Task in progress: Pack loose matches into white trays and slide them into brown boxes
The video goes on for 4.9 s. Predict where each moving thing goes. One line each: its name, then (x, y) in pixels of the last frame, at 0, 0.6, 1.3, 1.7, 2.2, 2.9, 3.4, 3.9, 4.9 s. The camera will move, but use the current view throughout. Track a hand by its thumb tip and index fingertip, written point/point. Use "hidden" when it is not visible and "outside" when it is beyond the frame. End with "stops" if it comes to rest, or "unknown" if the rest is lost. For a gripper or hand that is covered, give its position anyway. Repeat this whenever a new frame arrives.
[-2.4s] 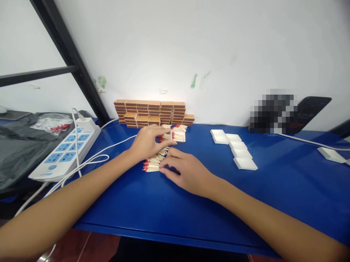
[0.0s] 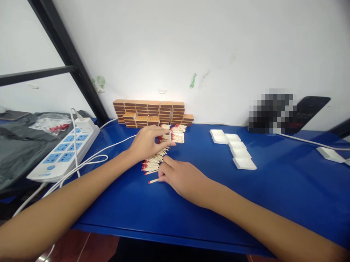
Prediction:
few red-tipped matches: (154, 181) (159, 173) (168, 157) (181, 136) hidden hidden hidden hidden hidden
right hand: (160, 177)/(163, 178) (165, 170)/(167, 172) (176, 153)/(175, 156) (189, 135)/(189, 138) (179, 145)/(178, 146) (157, 174)/(156, 174) (157, 174)/(156, 176) (161, 170)/(161, 172) (165, 161)/(162, 162)

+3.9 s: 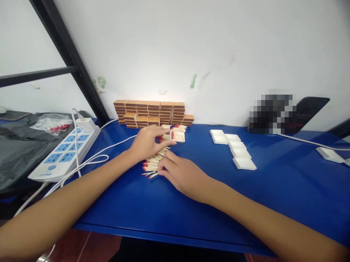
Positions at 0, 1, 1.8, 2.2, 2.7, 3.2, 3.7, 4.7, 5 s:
right hand: (162, 170)/(162, 172) (166, 161)/(163, 161) (156, 175)/(153, 176) (157, 176)/(155, 178) (159, 177)/(161, 179) (156, 177)/(155, 175) (157, 176)/(159, 179) (176, 148)/(173, 149) (159, 172)/(157, 170)

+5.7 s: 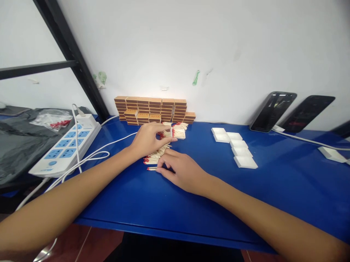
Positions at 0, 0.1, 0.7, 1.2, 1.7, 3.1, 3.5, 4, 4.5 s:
white tray filled with matches: (178, 133) (179, 134) (179, 134) (182, 137) (181, 137) (180, 135) (183, 136) (183, 136) (182, 141)
red-tipped match: (153, 170) (153, 170) (154, 174) (182, 133) hidden hidden hidden hidden hidden
left hand: (177, 140)/(173, 131) (177, 140)/(173, 131) (178, 141)/(173, 132) (181, 145)/(177, 135) (181, 144)/(178, 136) (180, 142)/(175, 136) (181, 143)/(177, 134) (181, 143)/(177, 134) (182, 149)/(178, 136)
right hand: (160, 169)/(161, 171) (161, 169)/(161, 171) (161, 171)/(163, 172) (187, 134)/(189, 137) (187, 136)/(187, 139) (188, 130)/(184, 129) (188, 127)/(190, 128) (188, 131)/(188, 131) (183, 137)/(183, 140)

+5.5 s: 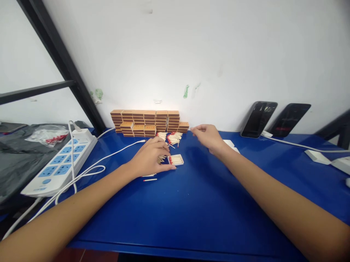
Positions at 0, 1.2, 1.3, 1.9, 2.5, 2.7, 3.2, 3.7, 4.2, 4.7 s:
white tray filled with matches: (176, 160) (175, 147) (176, 147) (178, 147) (177, 148) (177, 149) hidden hidden hidden hidden
brown matchbox sleeve: (184, 124) (188, 145) (189, 144) (190, 144) (190, 145) (188, 147) (179, 156) (179, 151) (138, 123) (139, 123)
left hand: (177, 169)/(172, 159) (176, 156)/(171, 145) (176, 157)/(172, 145) (177, 159)/(176, 145) (176, 158)/(176, 143) (178, 161)/(177, 145) (180, 175)/(177, 152) (179, 161)/(173, 150) (138, 128)/(134, 122) (137, 127)/(135, 121)
right hand: (189, 128)/(191, 133) (192, 141)/(194, 148) (193, 141)/(194, 147) (195, 142)/(196, 147) (194, 144)/(195, 148) (193, 145)/(193, 143) (186, 159)/(177, 145) (185, 158)/(182, 143) (191, 150)/(186, 149) (190, 152)/(186, 152)

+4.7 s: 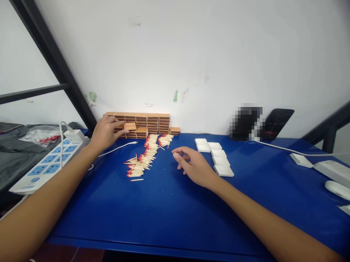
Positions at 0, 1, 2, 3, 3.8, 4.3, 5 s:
white tray: (203, 148) (203, 148) (203, 148) (203, 148) (161, 154) (159, 157) (166, 169)
small bunch of red-tipped matches: hidden hidden hidden hidden hidden (165, 144) (173, 157)
left hand: (128, 130)/(126, 123) (128, 128)/(117, 123) (127, 131)/(112, 135) (134, 136)/(133, 135) (159, 163)/(153, 153) (157, 164)/(150, 156) (164, 180)/(158, 166)
right hand: (174, 154)/(171, 155) (174, 156)/(172, 156) (174, 158)/(172, 158) (208, 149)/(208, 149) (173, 151)/(170, 150) (169, 146)/(169, 146) (181, 158)/(183, 160)

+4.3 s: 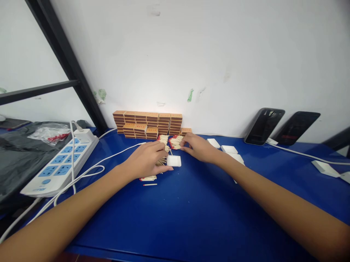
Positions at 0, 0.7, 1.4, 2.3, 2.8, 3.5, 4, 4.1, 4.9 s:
white tray: (174, 161) (183, 174) (185, 173) (186, 174) stops
small bunch of red-tipped matches: (178, 146) (188, 161) (189, 163) stops
red-tipped match: hidden hidden hidden (193, 171) (190, 168) (186, 184) stops
left hand: (173, 169)/(164, 159) (182, 186)/(174, 171) (181, 182)/(177, 171) (181, 182)/(178, 172) stops
right hand: (182, 148)/(182, 148) (197, 162)/(199, 164) (200, 164)/(200, 166) (198, 170)/(200, 170) (198, 167)/(199, 169) (194, 165)/(196, 166) (201, 165)/(202, 169) (201, 165)/(202, 168) (201, 165)/(197, 164)

